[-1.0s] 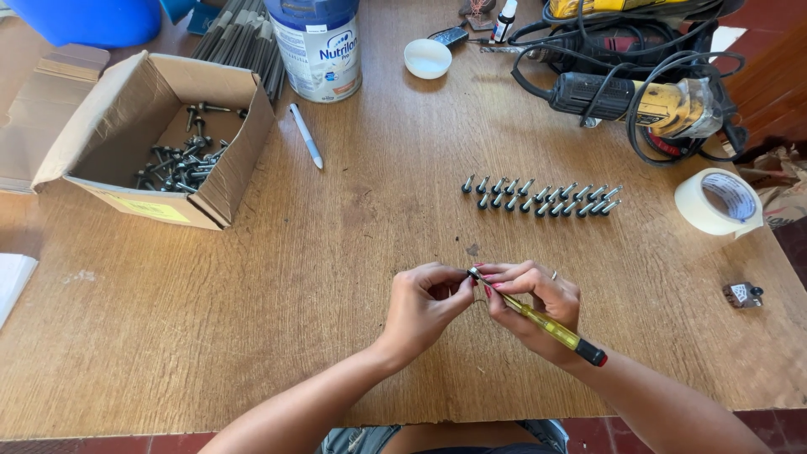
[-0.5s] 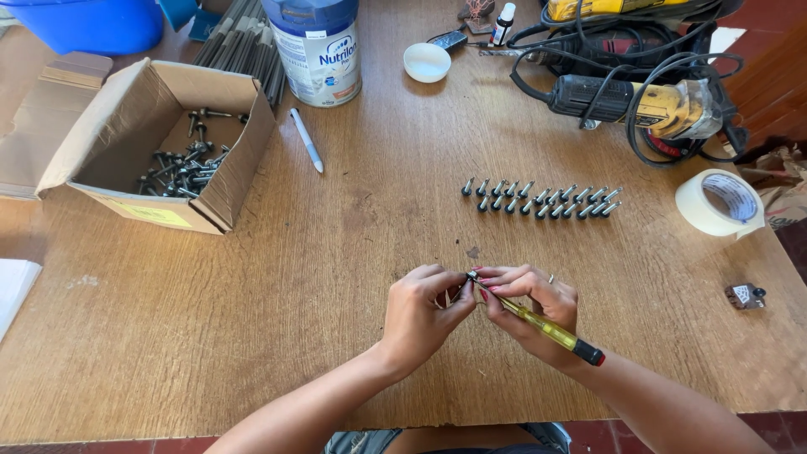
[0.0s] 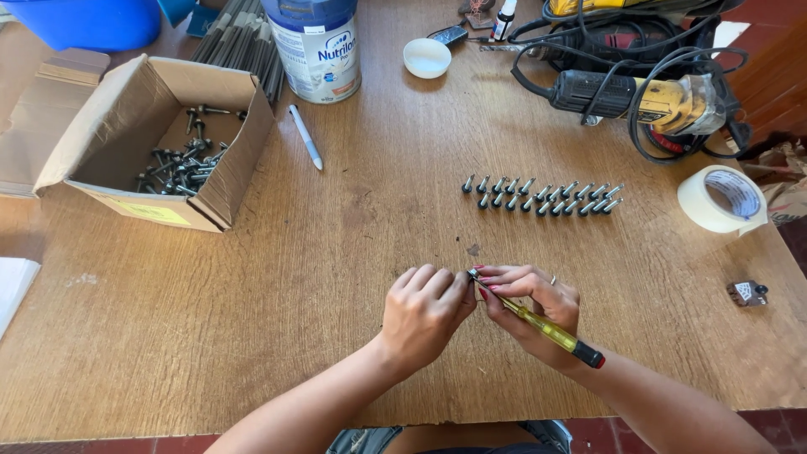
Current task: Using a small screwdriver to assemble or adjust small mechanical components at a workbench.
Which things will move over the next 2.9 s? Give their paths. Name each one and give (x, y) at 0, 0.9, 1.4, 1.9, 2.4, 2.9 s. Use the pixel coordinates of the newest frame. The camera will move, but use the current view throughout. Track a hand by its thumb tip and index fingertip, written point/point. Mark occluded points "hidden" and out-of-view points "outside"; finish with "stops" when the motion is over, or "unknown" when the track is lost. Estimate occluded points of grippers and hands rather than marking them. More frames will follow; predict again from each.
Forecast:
yellow screwdriver with black and red cap: (543, 325) (547, 275) (547, 278) (550, 274) (550, 277) (542, 279)
left hand: (469, 286)/(464, 280) (473, 287)/(471, 285) (468, 281)/(471, 281) (473, 278)/(481, 276) (473, 281)/(476, 283) (472, 287)/(475, 266)
right hand: (477, 291)/(489, 295) (496, 280)/(490, 261) (487, 276)/(487, 270) (494, 274)/(498, 271) (490, 277)/(496, 273) (489, 282)/(489, 276)

